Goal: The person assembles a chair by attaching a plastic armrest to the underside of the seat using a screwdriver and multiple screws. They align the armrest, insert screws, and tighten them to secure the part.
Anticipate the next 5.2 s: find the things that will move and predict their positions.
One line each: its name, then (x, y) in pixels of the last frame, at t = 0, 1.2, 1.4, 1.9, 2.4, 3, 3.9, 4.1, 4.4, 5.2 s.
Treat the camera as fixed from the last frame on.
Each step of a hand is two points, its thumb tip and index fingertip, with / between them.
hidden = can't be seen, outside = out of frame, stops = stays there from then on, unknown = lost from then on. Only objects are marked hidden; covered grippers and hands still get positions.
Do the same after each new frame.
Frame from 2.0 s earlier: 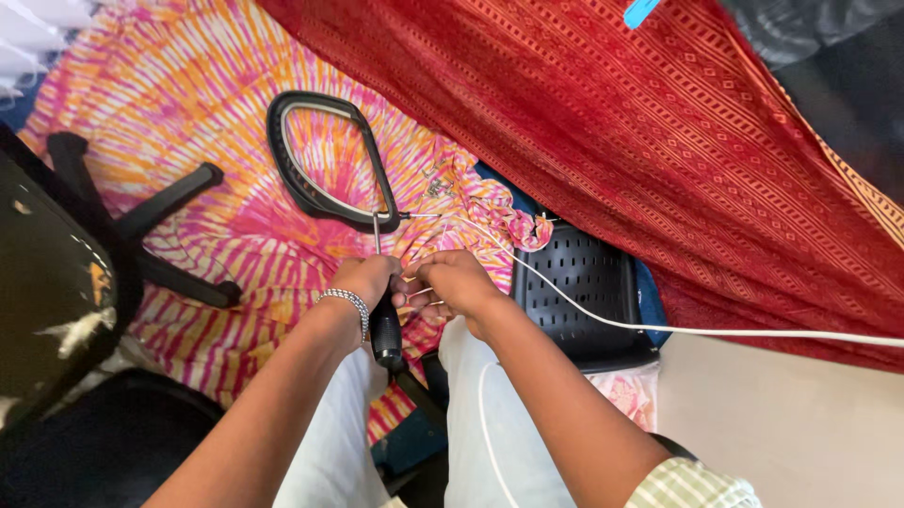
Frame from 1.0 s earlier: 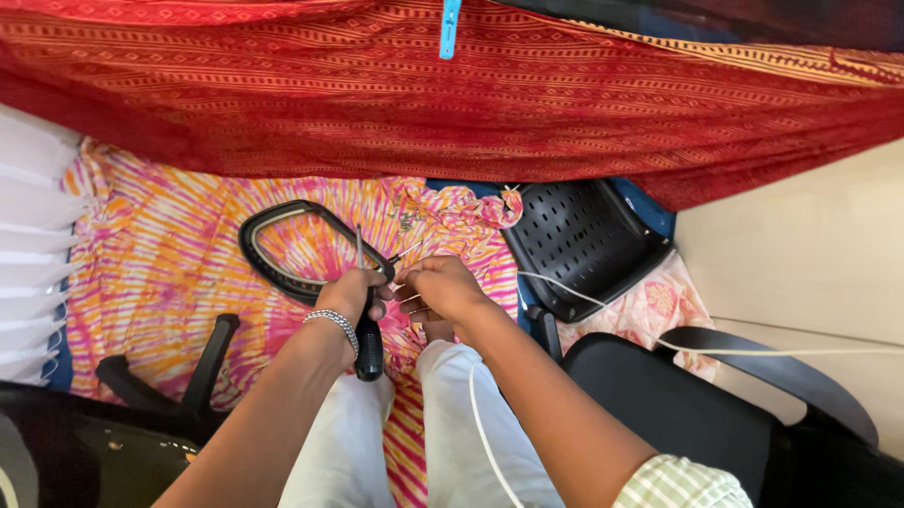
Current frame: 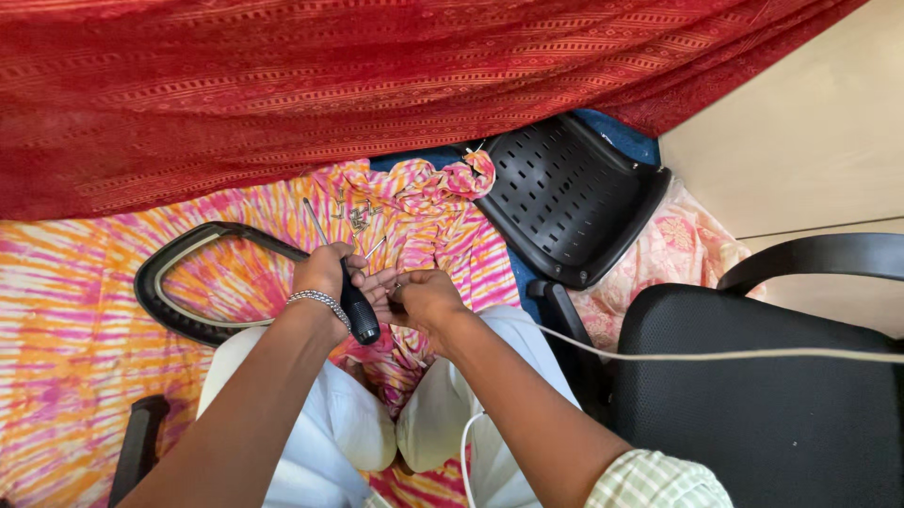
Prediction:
large black-handled screwdriver: (343, 279) (367, 261) (365, 260) (349, 246) (326, 235) (340, 246) stops
handful of metal screws: (359, 220) (359, 220) (359, 220) (359, 220) (359, 220) (359, 220) (359, 220) (372, 222) (361, 244) (363, 250)
left hand: (346, 248)/(355, 262) (380, 283)/(376, 286) (379, 281)/(375, 285) (357, 263)/(356, 268) (323, 241)/(296, 237) (345, 242)/(342, 217) (361, 229)/(362, 221) (352, 224)/(357, 217) (350, 235)/(360, 237) (357, 264)/(362, 253)
right hand: (390, 288)/(384, 286) (396, 295)/(393, 298) (392, 305)/(398, 295) (406, 284)/(410, 277) (397, 249)/(401, 243) (402, 238)/(408, 224) (406, 238)/(403, 236) (396, 241)/(395, 236) (389, 250)/(387, 240) (386, 253)/(391, 249)

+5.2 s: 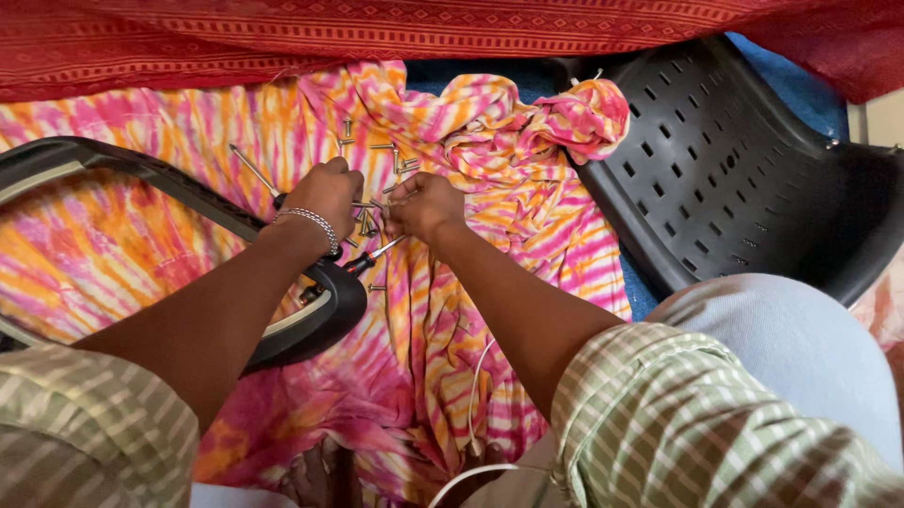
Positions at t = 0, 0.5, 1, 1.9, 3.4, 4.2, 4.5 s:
handful of metal screws: (359, 206) (333, 173) (315, 188) (325, 202) (309, 168) (392, 139) (372, 148)
left hand: (345, 214)/(355, 199) (327, 151)/(325, 162) (319, 165)/(332, 169) (313, 178)/(331, 181) (313, 156)/(309, 151) (379, 140)/(362, 129) (362, 114)/(366, 127)
right hand: (390, 205)/(397, 200) (382, 227)/(375, 217) (373, 219)/(376, 214) (355, 192)/(359, 186) (372, 221)/(371, 214) (402, 165)/(401, 164) (409, 159)/(397, 152)

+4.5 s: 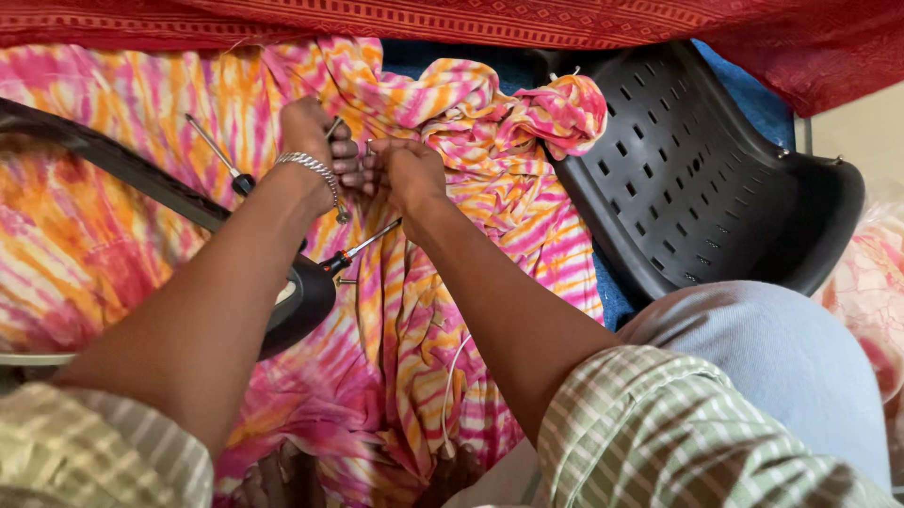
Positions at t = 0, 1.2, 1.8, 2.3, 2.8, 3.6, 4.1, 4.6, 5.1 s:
handful of metal screws: (336, 138) (264, 171) (293, 170) (375, 140) hidden hidden hidden hidden hidden
white cable: (453, 364) (453, 364) (453, 364) (453, 364) (453, 364) (453, 364) (678, 234) (624, 188) (452, 59)
left hand: (336, 104)/(340, 117) (254, 141)/(274, 141) (269, 131)/(301, 137) (395, 167)/(395, 170) (508, 212)/(506, 232) (499, 300)/(486, 300) (516, 246)/(505, 254) (496, 200)/(501, 216) (376, 25)/(383, 31)
right hand: (386, 154)/(374, 146) (327, 200)/(327, 186) (319, 144)/(303, 145) (449, 132)/(439, 135) (532, 178)/(514, 177) (556, 370)/(549, 371) (546, 336)/(539, 340) (529, 254)/(512, 261) (478, 55)/(472, 58)

